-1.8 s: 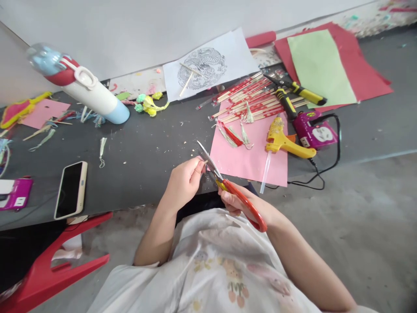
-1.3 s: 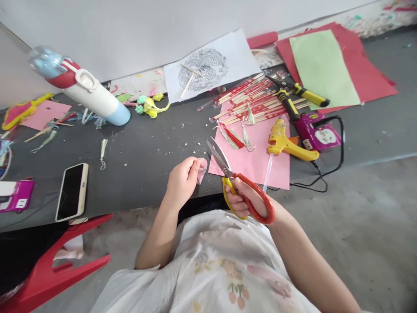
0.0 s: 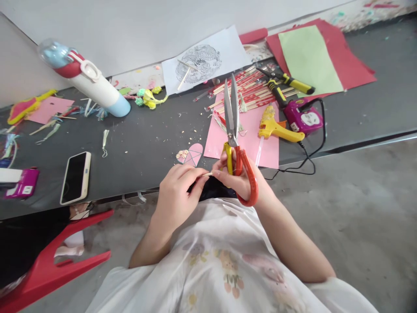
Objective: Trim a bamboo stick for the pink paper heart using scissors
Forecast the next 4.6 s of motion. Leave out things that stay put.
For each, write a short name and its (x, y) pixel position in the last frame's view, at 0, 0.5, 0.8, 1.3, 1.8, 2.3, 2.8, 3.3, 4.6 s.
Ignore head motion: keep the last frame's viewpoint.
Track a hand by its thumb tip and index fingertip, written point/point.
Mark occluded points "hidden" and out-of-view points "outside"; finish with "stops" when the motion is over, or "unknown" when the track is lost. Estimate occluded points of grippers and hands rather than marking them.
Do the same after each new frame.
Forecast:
scissors with red and yellow handles: (234, 145) (238, 145) (242, 146) (226, 184) (222, 184) (222, 183) (223, 183) (222, 183) (207, 173)
short bamboo stick: (207, 174) (202, 172) (202, 168) (198, 158) (197, 161) (198, 163) (199, 164) (199, 163) (192, 153)
left hand: (205, 177)/(207, 176) (203, 177)/(206, 173) (201, 172)/(203, 167) (199, 161)/(200, 165) (199, 167)/(198, 165) (199, 168)/(199, 166) (198, 169)/(200, 166) (198, 169)/(200, 166) (248, 192)/(248, 190)
right hand: (213, 173)/(223, 162) (221, 167)/(228, 162) (225, 164)/(233, 161) (220, 215)/(223, 195) (214, 215)/(225, 193) (214, 212)/(224, 190) (215, 212)/(224, 191) (216, 207)/(225, 194) (218, 173)/(216, 182)

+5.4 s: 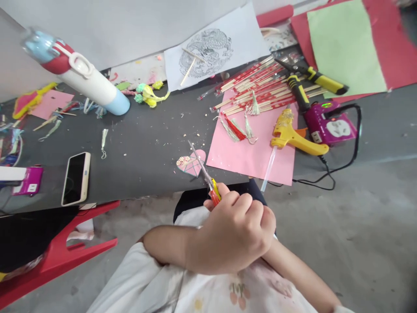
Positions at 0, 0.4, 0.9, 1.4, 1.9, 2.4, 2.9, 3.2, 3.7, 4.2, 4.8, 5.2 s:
scissors with red and yellow handles: (211, 187) (204, 180) (210, 185) (206, 188) (204, 179) (214, 191) (220, 198) (221, 202) (218, 203) (219, 203) (217, 201) (216, 201)
short bamboo stick: (194, 163) (189, 160) (191, 159) (186, 165) (188, 161) (183, 167) (186, 180) stops
left hand: (252, 214)/(255, 215) (253, 215)/(251, 212) (259, 208)/(255, 210) (253, 210)/(248, 214) (258, 209)/(256, 212) (173, 178)/(180, 169) (182, 184)/(189, 188) (184, 189)/(191, 193) (185, 190)/(191, 193) (185, 188)/(192, 190) (185, 187)/(193, 190) (185, 185)/(192, 194)
right hand: (228, 186)/(221, 203) (215, 185)/(215, 200) (214, 181)/(225, 201) (212, 190)/(214, 206) (221, 179)/(219, 196) (209, 205)/(216, 203) (213, 220)/(219, 197) (210, 226)/(221, 202) (210, 232)/(219, 209) (211, 229)/(220, 211) (212, 218)/(225, 211) (212, 217)/(220, 207)

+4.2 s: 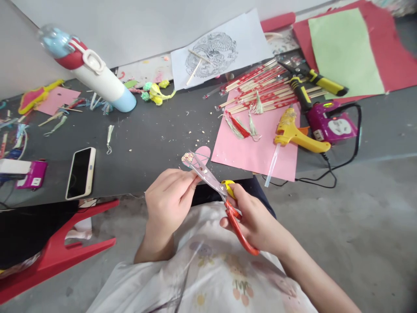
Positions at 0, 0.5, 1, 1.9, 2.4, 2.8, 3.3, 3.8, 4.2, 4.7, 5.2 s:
short bamboo stick: (196, 177) (196, 177) (195, 175) (195, 182) (193, 185) (193, 184) (200, 175) (198, 177) (200, 176) (198, 176) (196, 178)
left hand: (193, 179)/(201, 181) (193, 178)/(201, 181) (193, 176)/(199, 186) (193, 182)/(196, 194) (192, 182)/(192, 197) (196, 183)/(190, 199) (200, 177)/(202, 181) (197, 177)/(200, 187) (200, 177)/(201, 189) (202, 176)/(197, 192) (204, 178)/(194, 198)
right hand: (217, 220)/(226, 203) (218, 210)/(231, 204) (218, 209)/(226, 200) (218, 209)/(226, 204) (215, 215)/(222, 197) (215, 213)/(224, 199) (217, 205)/(227, 197) (215, 213)/(228, 195) (217, 207)/(227, 196) (219, 205)/(228, 195) (216, 210)/(226, 192)

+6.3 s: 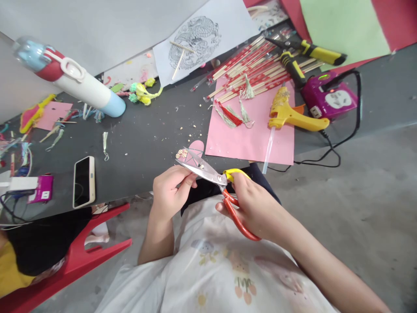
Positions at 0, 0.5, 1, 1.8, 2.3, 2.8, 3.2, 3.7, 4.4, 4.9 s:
scissors with red and yellow handles: (223, 184) (223, 184) (210, 161) (203, 170) (199, 170) (197, 169) (196, 167) (197, 171) (199, 173) (199, 168)
short bamboo stick: (192, 173) (194, 168) (191, 141) (186, 151) (183, 156) stops
left hand: (193, 173)/(196, 184) (195, 173)/(200, 175) (256, 205)/(274, 183) (261, 210)/(250, 202) (249, 189)/(245, 191) (239, 181)/(247, 181) (237, 181)/(247, 184) (237, 193)/(243, 194) (234, 200)/(249, 200) (243, 184)/(251, 185)
right hand: (215, 205)/(226, 186) (215, 194)/(229, 193) (209, 167)/(211, 180) (215, 187)/(224, 192) (194, 181)/(198, 182) (195, 174)/(198, 186) (198, 175)/(201, 182) (198, 178)/(202, 185) (198, 181)/(203, 183) unknown

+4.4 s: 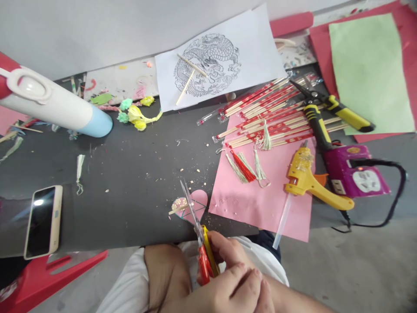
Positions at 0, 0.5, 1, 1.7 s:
scissors with red and yellow handles: (200, 235) (204, 243) (217, 245) (232, 276)
short bamboo stick: (180, 209) (183, 213) (187, 218) (209, 251)
left hand: (243, 290)/(260, 288) (268, 307)/(272, 291) outside (208, 260)/(205, 256)

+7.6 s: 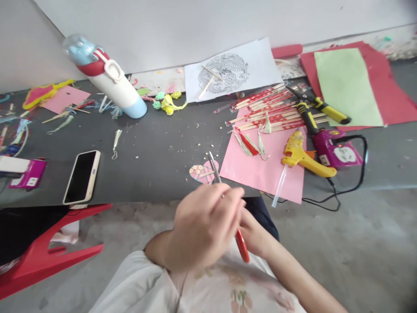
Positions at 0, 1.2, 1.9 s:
scissors with red and yellow handles: (223, 193) (231, 217) (231, 215)
short bamboo stick: (207, 175) (216, 194) (216, 192)
left hand: (232, 203)/(240, 191) (214, 197)/(211, 205) (213, 197)/(212, 201)
right hand: (222, 215)/(219, 212) (226, 249)/(225, 228) (233, 244)/(220, 220)

